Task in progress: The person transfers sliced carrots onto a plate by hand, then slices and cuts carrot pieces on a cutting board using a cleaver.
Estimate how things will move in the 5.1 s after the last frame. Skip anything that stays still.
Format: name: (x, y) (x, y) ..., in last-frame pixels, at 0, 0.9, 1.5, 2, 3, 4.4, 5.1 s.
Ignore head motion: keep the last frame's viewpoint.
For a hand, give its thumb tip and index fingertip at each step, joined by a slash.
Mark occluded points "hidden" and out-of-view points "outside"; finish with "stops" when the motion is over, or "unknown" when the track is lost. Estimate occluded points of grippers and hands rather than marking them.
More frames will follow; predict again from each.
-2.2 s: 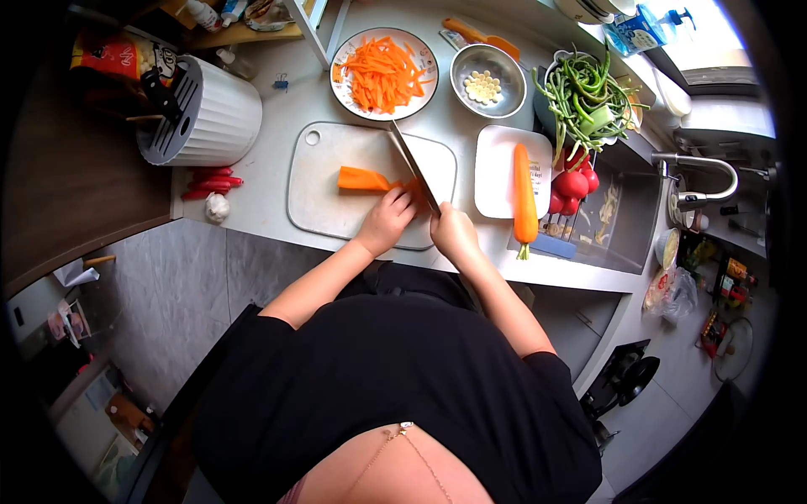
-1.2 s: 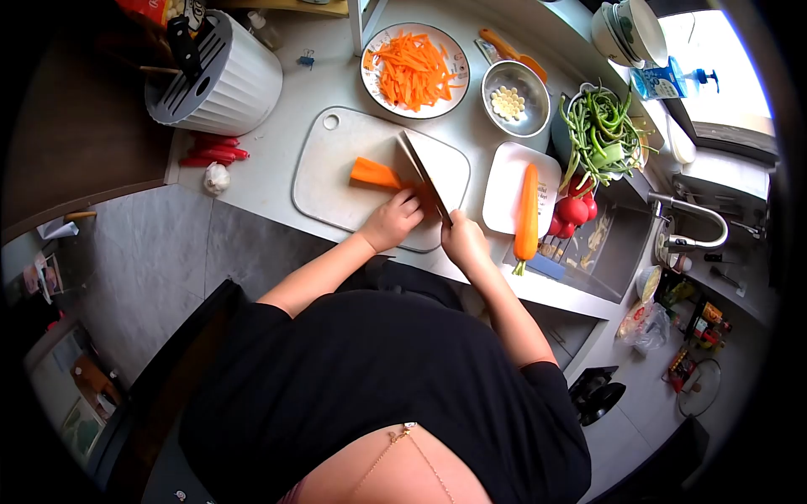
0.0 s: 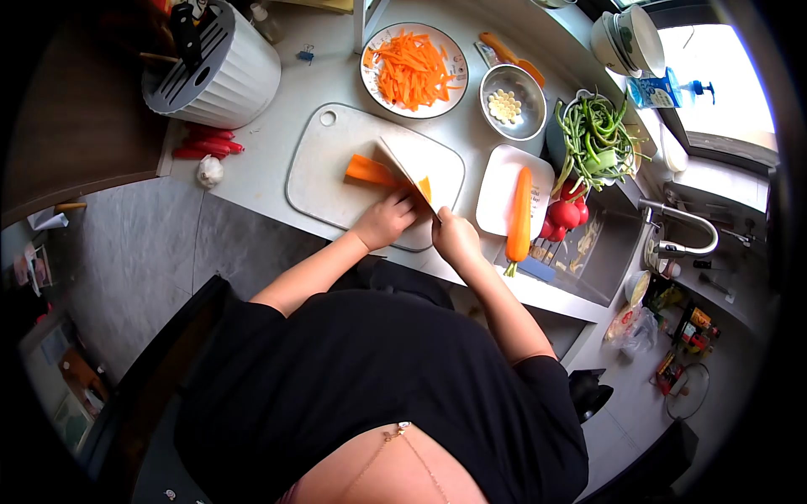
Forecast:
steel cleaver with black handle: (411, 180) (410, 164) (398, 177) (411, 172) (416, 184) (411, 170) (427, 185)
right hand: (436, 218)/(444, 222) (431, 205)/(439, 208) (427, 218)/(433, 218) (432, 218)/(437, 220) (437, 229)/(445, 236) (425, 216)/(433, 220) (439, 233)/(443, 238)

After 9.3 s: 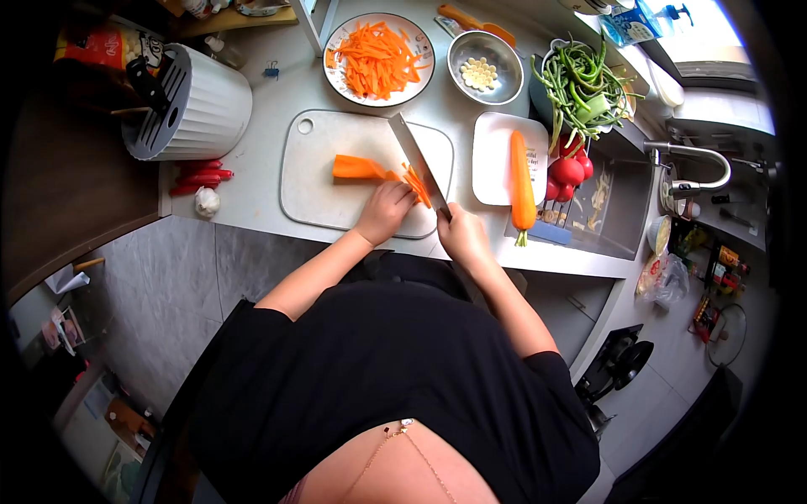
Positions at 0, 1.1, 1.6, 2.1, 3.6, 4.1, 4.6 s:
steel cleaver with black handle: (420, 165) (412, 167) (405, 158) (410, 172) (396, 167) (395, 166) (392, 161)
left hand: (412, 205)/(414, 195) (408, 207)/(414, 196) (408, 207)/(413, 195) (390, 210)/(395, 198) (387, 204)/(390, 192) (386, 204)/(390, 192) (383, 194)/(380, 182)
right hand: (440, 212)/(447, 218) (434, 213)/(439, 219) (422, 203)/(428, 203) (429, 218)/(433, 223) (414, 214)/(419, 215) (412, 210)/(417, 213) (407, 207)/(413, 209)

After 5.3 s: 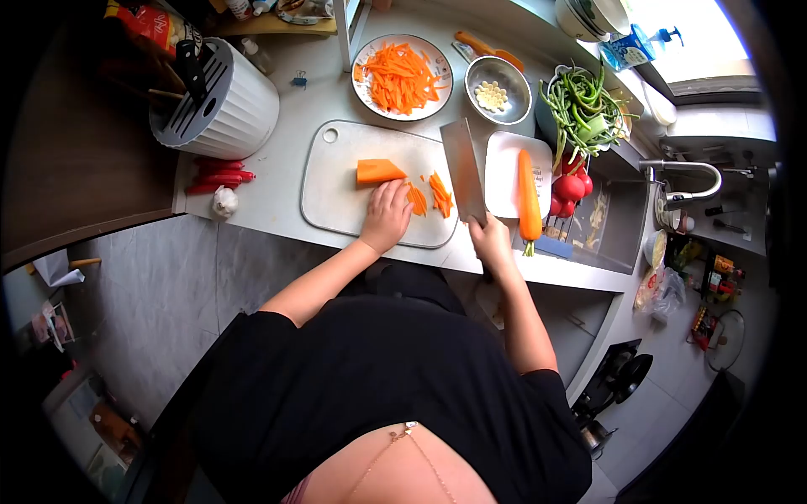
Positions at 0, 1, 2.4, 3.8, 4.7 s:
steel cleaver with black handle: (465, 176) (475, 95) (474, 64) (511, 145) (510, 187)
bunch of carrot slices: (429, 197) (452, 93) (421, 79) hidden hidden
left hand: (411, 206)/(407, 186) (449, 88)/(461, 65) (413, 42)/(418, 45) (373, 99)/(374, 93) (388, 189)/(385, 155)
right hand: (471, 218)/(473, 222) (463, 132)/(464, 146) (471, 89)/(472, 105) (506, 179)/(505, 195) (506, 224)/(499, 227)

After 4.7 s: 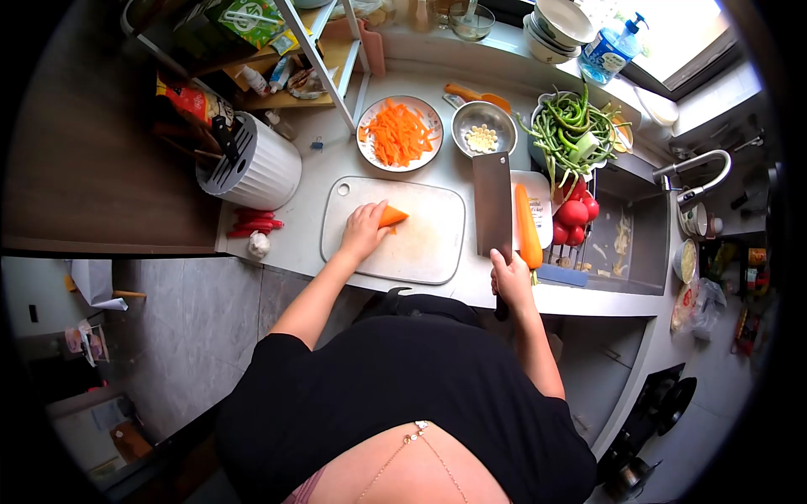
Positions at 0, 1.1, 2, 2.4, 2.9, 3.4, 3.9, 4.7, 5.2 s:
steel cleaver with black handle: (494, 217) (443, 226) (422, 238) (428, 243) (422, 239) (426, 218) (423, 237) (432, 250) (419, 235)
carrot chunk: (385, 217) (421, 235) (422, 231) (421, 231) (415, 234) stops
left hand: (391, 231)/(385, 202) (422, 254)/(422, 240) stops
right hand: (492, 252)/(490, 256) (461, 264)/(468, 267) (454, 271)/(461, 270) (463, 274)/(466, 273) (457, 268)/(460, 266) (452, 246)/(460, 249) (451, 265)/(460, 267) (461, 276)/(465, 274) (453, 267)/(456, 266)

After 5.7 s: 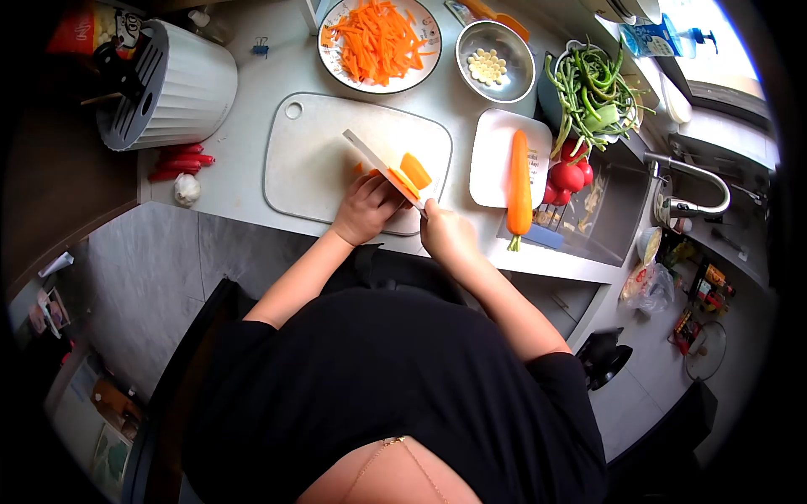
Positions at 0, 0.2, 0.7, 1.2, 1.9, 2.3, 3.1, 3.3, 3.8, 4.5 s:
steel cleaver with black handle: (387, 173) (409, 195) (405, 171) (429, 161) (403, 145) (412, 154) (407, 157) (392, 139) (400, 155) (410, 160)
carrot chunk: (393, 188) (393, 188) (392, 186) (332, 159) stops
left hand: (400, 206)/(405, 194) (397, 206)/(405, 195) (400, 214)/(408, 200) (374, 199)/(383, 182) (401, 199)/(411, 183) stops
right hand: (430, 219)/(433, 218) (446, 238)/(448, 236) (437, 215)/(444, 218) (451, 207)/(458, 211) (432, 189)/(441, 192) (443, 200)/(453, 205) (435, 200)/(445, 202) (421, 182)/(433, 185) (429, 193)/(439, 198) (440, 202)/(450, 207)

